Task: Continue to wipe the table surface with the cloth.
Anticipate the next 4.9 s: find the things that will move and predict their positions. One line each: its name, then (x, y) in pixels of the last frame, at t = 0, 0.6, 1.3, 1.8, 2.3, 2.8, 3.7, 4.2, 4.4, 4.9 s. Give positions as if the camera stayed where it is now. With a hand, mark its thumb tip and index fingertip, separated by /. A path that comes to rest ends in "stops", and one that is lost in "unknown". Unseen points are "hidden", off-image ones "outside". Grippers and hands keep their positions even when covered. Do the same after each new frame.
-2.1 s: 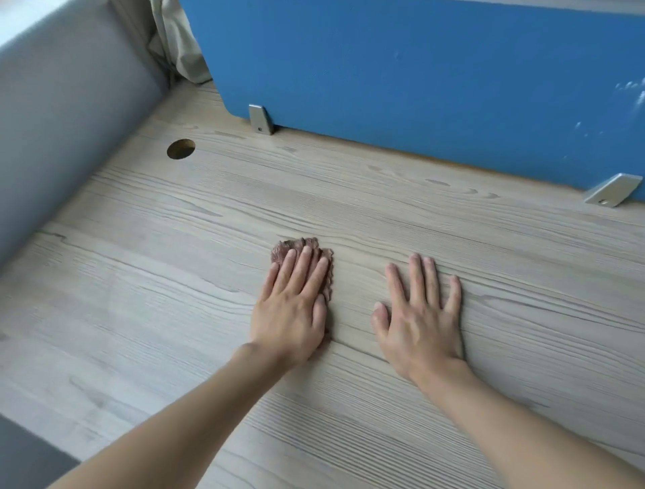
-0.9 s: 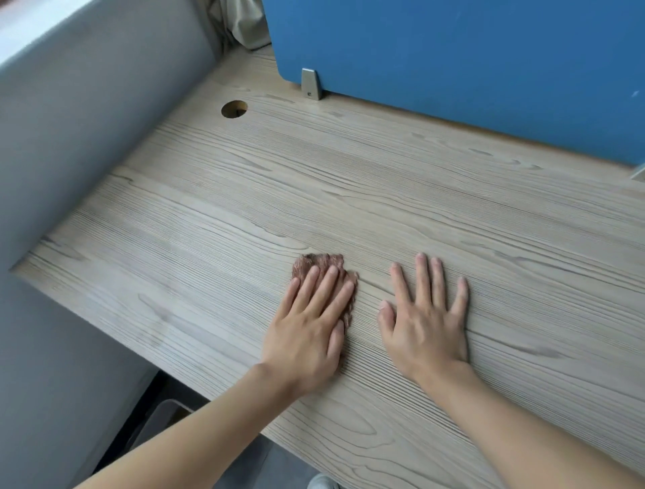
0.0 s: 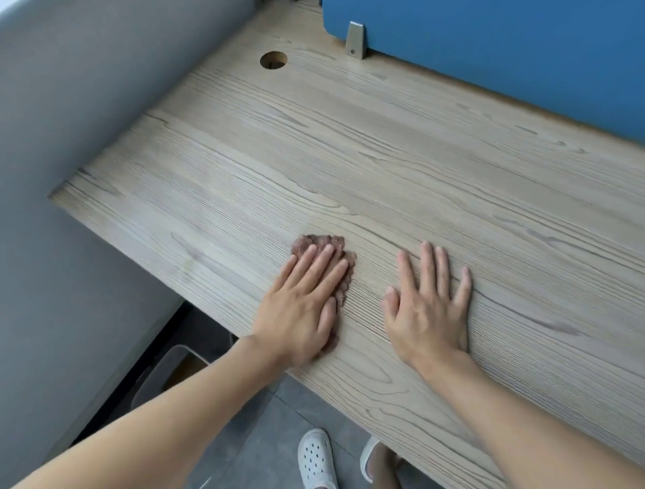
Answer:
brown cleaning cloth: (319, 275) (297, 290) (291, 299) (278, 267) (262, 269) (263, 259) (278, 244) (285, 220) (294, 223) (312, 217)
left hand: (332, 299)/(341, 259) (313, 315)/(323, 276) (281, 289)/(264, 292) (276, 292)/(278, 273) (285, 283)/(291, 246) (287, 263)/(293, 226) (306, 257)/(310, 220) (312, 224)/(318, 191) (322, 231)/(325, 197) (339, 225)/(345, 193)
right hand: (395, 290)/(408, 254) (372, 302)/(387, 266) (371, 303)/(388, 266) (372, 303)/(388, 266) (373, 302)/(389, 268) (355, 273)/(375, 238) (361, 246)/(378, 217) stops

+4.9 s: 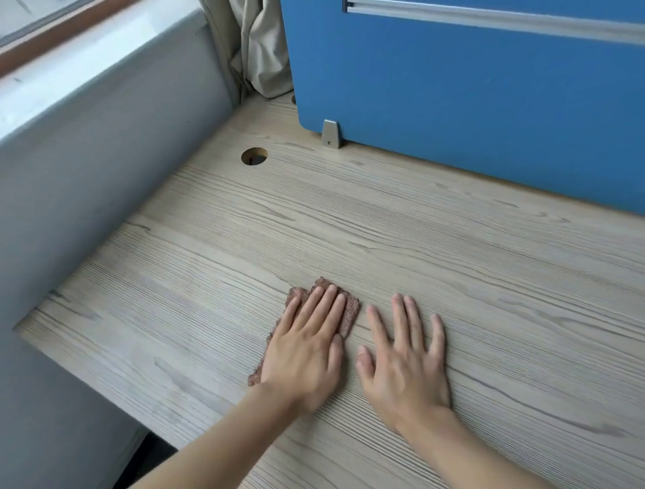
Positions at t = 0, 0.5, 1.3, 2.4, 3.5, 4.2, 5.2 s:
brown cleaning cloth: (309, 325) (315, 301) (324, 264) (344, 222) (367, 191) (384, 181) (359, 172)
left hand: (339, 332)/(340, 292) (341, 305)/(341, 269) (349, 268)/(346, 233) (366, 228)/(369, 200) (389, 194)/(391, 170) (408, 182)/(409, 160) (382, 173)/(380, 151)
right hand: (365, 351)/(378, 313) (378, 325)/(389, 292) (398, 269)/(411, 247) (401, 253)/(413, 243) (401, 254)/(418, 230) stops

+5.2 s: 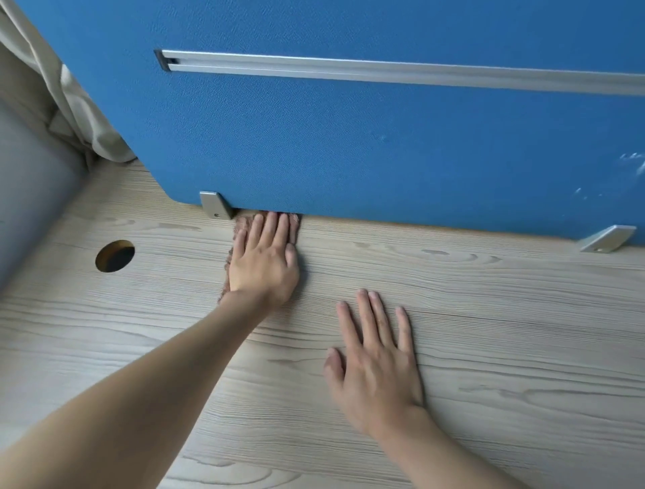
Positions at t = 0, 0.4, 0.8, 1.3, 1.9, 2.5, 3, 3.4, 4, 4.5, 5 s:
brown cleaning cloth: (263, 248) (260, 268) (261, 298) (241, 303) (239, 331) (229, 415) (177, 469) outside outside outside outside
left hand: (291, 244)/(283, 214) (287, 266)/(281, 231) (288, 298)/(287, 257) (264, 303)/(265, 266) (266, 331)/(264, 288) (256, 413)/(253, 357) (207, 463)/(199, 404) (212, 486)/(201, 422) outside outside outside
right hand: (335, 355)/(347, 308) (335, 353)/(347, 307) (336, 354)/(348, 307) (335, 352)/(348, 307) (313, 415)/(316, 358) (313, 415)/(318, 360) (303, 469)/(303, 401) (303, 467)/(307, 398) outside/(259, 469) outside/(259, 467) outside

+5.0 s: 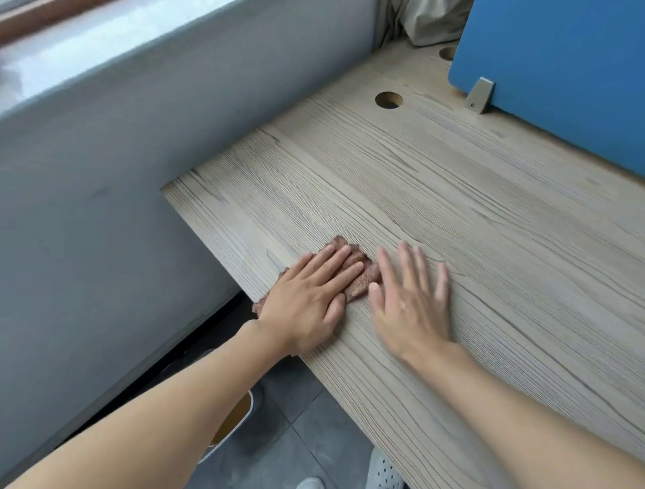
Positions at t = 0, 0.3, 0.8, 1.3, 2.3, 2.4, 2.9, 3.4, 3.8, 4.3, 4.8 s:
brown cleaning cloth: (321, 282) (300, 266) (296, 246) (303, 222) (325, 198) (326, 191) (356, 200) (366, 197) (364, 179) (375, 165) (392, 164)
left hand: (341, 291)/(357, 257) (325, 280)/(337, 245) (319, 251)/(330, 221) (325, 226)/(330, 195) (346, 208)/(360, 181) (346, 197)/(355, 169) (379, 214)/(393, 184) (384, 208)/(401, 184) (382, 191)/(400, 167) (395, 170)/(408, 148) (412, 174)/(429, 151)
right hand: (374, 284)/(384, 249) (365, 290)/(383, 257) (365, 289)/(383, 255) (364, 289)/(383, 253) (399, 244)/(421, 222) (399, 245)/(421, 222) (398, 246)/(419, 224) (398, 247)/(416, 227) (426, 220)/(446, 208) (426, 220)/(447, 206) (450, 199)/(470, 190)

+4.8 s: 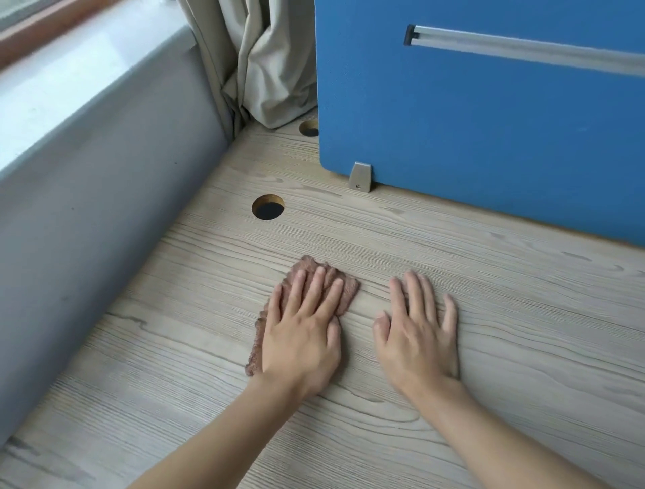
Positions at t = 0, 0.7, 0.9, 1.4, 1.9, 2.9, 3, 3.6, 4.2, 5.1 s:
brown cleaning cloth: (305, 309) (327, 282) (319, 264) (342, 256) (342, 228) (312, 218) (301, 215) (283, 202) (301, 192) (275, 180)
left hand: (334, 318)/(340, 273) (354, 291)/(360, 250) (343, 266)/(346, 229) (367, 264)/(373, 226) (364, 233)/(375, 203) (337, 220)/(331, 191) (325, 211)/(318, 184) (306, 198)/(298, 174) (323, 191)/(318, 166) (293, 179)/(281, 158)
right hand: (384, 315)/(397, 287) (384, 317)/(398, 287) (389, 292)/(395, 278) (388, 284)/(403, 258) (389, 284)/(403, 258) (388, 284)/(401, 258) (389, 285)/(403, 259) (338, 296)/(351, 264) (338, 294)/(353, 263) (309, 259)/(328, 228)

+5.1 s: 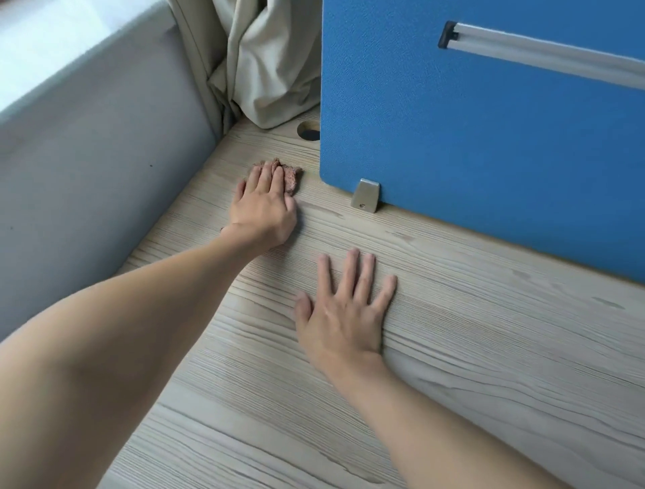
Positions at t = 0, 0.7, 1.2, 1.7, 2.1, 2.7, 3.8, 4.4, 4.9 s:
brown cleaning cloth: (267, 191) (273, 174) (223, 196) (219, 218) (190, 214) (235, 260) (198, 291) (209, 357) (166, 388)
left hand: (287, 192)/(275, 165) (294, 177)/(290, 150) (242, 196)/(242, 167) (237, 218)/(238, 188) (209, 213)/(203, 185) (265, 271)/(267, 228) (217, 301)/(226, 259) (235, 378)/(247, 320) (188, 407)/(200, 343)
right hand: (302, 293)/(326, 253) (304, 295)/(329, 261) (305, 295)/(330, 261) (303, 293)/(328, 257) (304, 295)/(328, 262) (304, 295)/(328, 262) (259, 339)/(275, 297) (265, 344)/(283, 294) (245, 428)/(272, 368)

